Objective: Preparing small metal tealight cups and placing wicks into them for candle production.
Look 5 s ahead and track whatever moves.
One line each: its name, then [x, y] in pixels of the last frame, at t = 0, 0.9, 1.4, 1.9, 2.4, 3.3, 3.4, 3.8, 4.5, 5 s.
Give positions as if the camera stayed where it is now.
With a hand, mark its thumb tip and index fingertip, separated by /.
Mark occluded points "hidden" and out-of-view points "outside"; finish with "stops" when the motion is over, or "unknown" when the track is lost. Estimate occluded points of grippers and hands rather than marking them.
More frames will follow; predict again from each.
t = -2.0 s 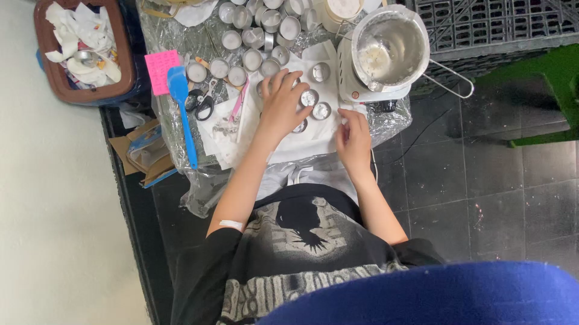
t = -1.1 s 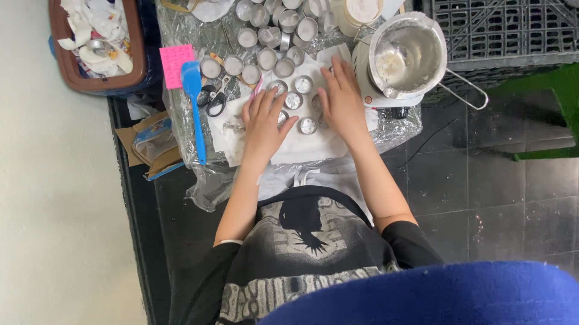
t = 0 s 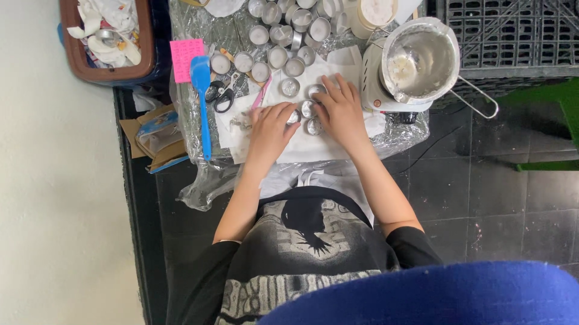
small metal tealight cup: hidden [325, 109] [326, 101] hidden hidden [329, 91] stops
thin metal pin: hidden hidden hidden hidden hidden hidden hidden hidden outside [277, 67]
left hand: [299, 126]/[295, 105] [259, 34]/[266, 22] outside [208, 45]/[206, 38] [237, 78]/[233, 71] [233, 67]/[228, 63] [233, 67]/[227, 62] [228, 57]/[222, 53] [227, 50]/[221, 47] [243, 31]/[237, 30]
right hand: [316, 107]/[315, 95] [325, 105]/[324, 87] [327, 118]/[325, 100] [313, 97]/[306, 81] [292, 64]/[281, 46] [255, 60]/[246, 46] [246, 43]/[238, 33] [238, 26]/[243, 10] [237, 2]/outside [274, 72]/[273, 57]

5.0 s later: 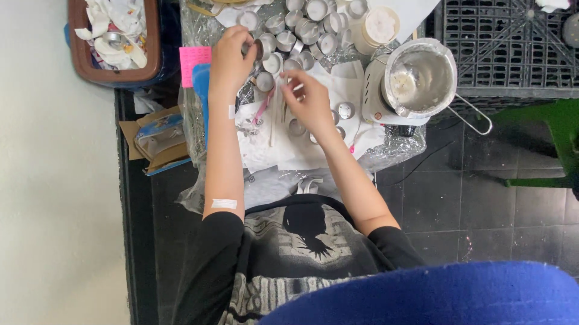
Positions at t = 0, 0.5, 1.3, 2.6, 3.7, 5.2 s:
small metal tealight cup: [256, 50] [294, 92] [324, 96] [335, 119] [322, 126] [323, 139]
small metal tealight cup: hidden hidden [309, 92] [299, 105] stops
thin metal pin: [286, 83] hidden hidden hidden hidden [341, 144]
left hand: [254, 45]/[248, 44] [288, 88]/[283, 86] [319, 101]/[317, 93] [329, 133]/[329, 124] [331, 141]/[327, 113] [327, 147]/[326, 116]
right hand: [283, 88]/[282, 73] [311, 127]/[311, 115] [339, 147]/[343, 136] [336, 134]/[344, 113] [361, 142]/[366, 130] [349, 145]/[349, 141]

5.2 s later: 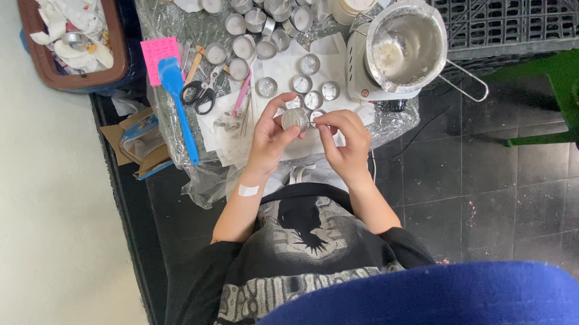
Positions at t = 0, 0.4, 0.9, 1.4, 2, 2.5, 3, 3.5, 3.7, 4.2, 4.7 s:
small metal tealight cup: [294, 121] [293, 118] [296, 111] [291, 108] [289, 107] [289, 106] [297, 104] [314, 92] [316, 101] [320, 107] [312, 101]
left hand: [299, 129]/[293, 96] [295, 124]/[291, 97] [301, 126]/[286, 96] [298, 123]/[272, 91] [295, 122]/[276, 103] [294, 121]/[276, 102] [301, 119]/[283, 99] [313, 109]/[303, 85] [309, 116]/[306, 91] [310, 121]/[311, 93] [297, 111]/[297, 91]
right hand: [321, 123]/[319, 119] [320, 123]/[318, 119] [319, 122]/[319, 119] [315, 123]/[313, 116] [309, 122]/[308, 117] [307, 122]/[306, 116] [315, 119]/[315, 114] [394, 96]/[396, 94] [419, 76]/[428, 82] [411, 72]/[416, 64] [349, 108]/[344, 108]

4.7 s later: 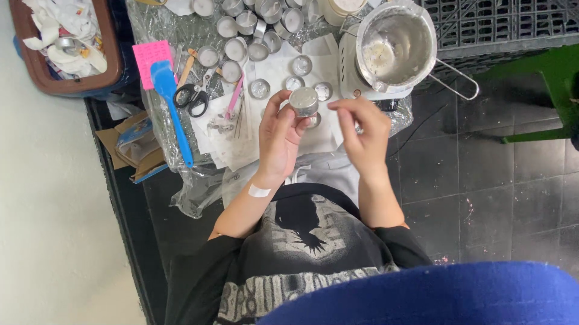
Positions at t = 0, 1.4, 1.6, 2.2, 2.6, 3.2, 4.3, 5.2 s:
small metal tealight cup: [304, 101] [295, 106] [296, 103] [302, 125] [305, 124] [314, 129] stops
left hand: [289, 112]/[289, 92] [288, 125]/[273, 119] [289, 122]/[276, 118] [284, 130]/[289, 113] [305, 140]/[288, 100] [305, 142]/[301, 125] [305, 138]/[293, 121] [308, 139]/[301, 134]
right hand: [341, 107]/[336, 108] [304, 125]/[307, 121] [304, 125]/[309, 119] [420, 60]/[423, 61] [406, 63]/[400, 49] [334, 120]/[337, 115] [315, 153]/[324, 113] [313, 143]/[327, 113]

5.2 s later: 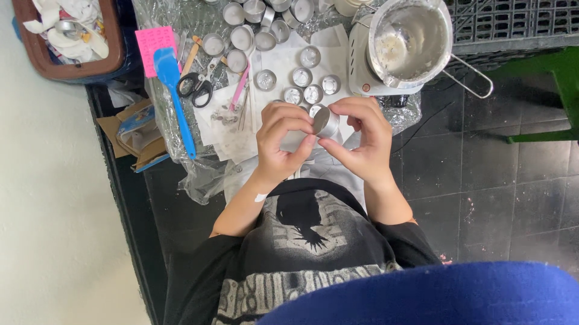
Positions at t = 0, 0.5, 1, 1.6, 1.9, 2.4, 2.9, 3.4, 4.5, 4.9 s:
small metal tealight cup: [309, 57] [309, 57] [309, 57] [309, 57] [309, 57] [309, 64] [308, 83] [315, 104] [298, 118] [298, 117]
small metal tealight cup: [325, 123] [320, 126] [301, 120] [299, 122] [257, 91] [270, 73] [280, 59] stops
thin metal pin: hidden hidden hidden [321, 119] [349, 107] hidden hidden hidden hidden hidden
left hand: [315, 134]/[308, 130] [323, 141]/[307, 110] [285, 123]/[308, 103] [280, 121]/[307, 105] [265, 101]/[252, 74] [277, 85]/[264, 57] [307, 102]/[295, 67] [310, 118]/[301, 91] [289, 118]/[296, 118] [291, 118]/[298, 117]
right hand: [320, 139]/[337, 108] [323, 137]/[334, 121] [351, 114]/[336, 106] [329, 123]/[326, 119] [342, 108]/[341, 105] [303, 73]/[311, 53] [314, 86]/[314, 90] [320, 109]/[320, 96] [312, 117]/[316, 114] [312, 117]/[314, 113]

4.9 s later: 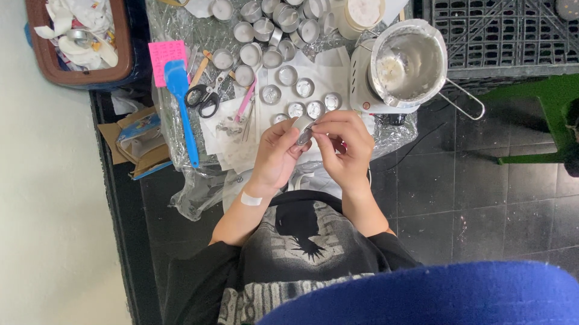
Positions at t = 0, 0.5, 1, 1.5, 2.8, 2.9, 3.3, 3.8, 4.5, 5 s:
small metal tealight cup: [303, 130] [302, 128] [306, 127] [308, 127] [309, 131] [310, 132] [309, 130] [311, 130] [264, 101] [284, 112]
left hand: [294, 130]/[301, 130] [294, 131]/[292, 142] [300, 129]/[294, 143] [302, 130]/[295, 143] [304, 133]/[303, 141] [304, 133]/[303, 142] [304, 133]/[299, 147] [304, 130]/[302, 139] [246, 96]/[257, 98] [265, 105]/[281, 103]
right hand: [316, 130]/[318, 127] [312, 132]/[313, 129] [314, 130]/[316, 127] [312, 135]/[314, 132] [314, 138]/[317, 134] [318, 134]/[322, 132] [316, 133]/[319, 129] [315, 137]/[319, 132] [441, 63]/[445, 65] [433, 65]/[425, 58]

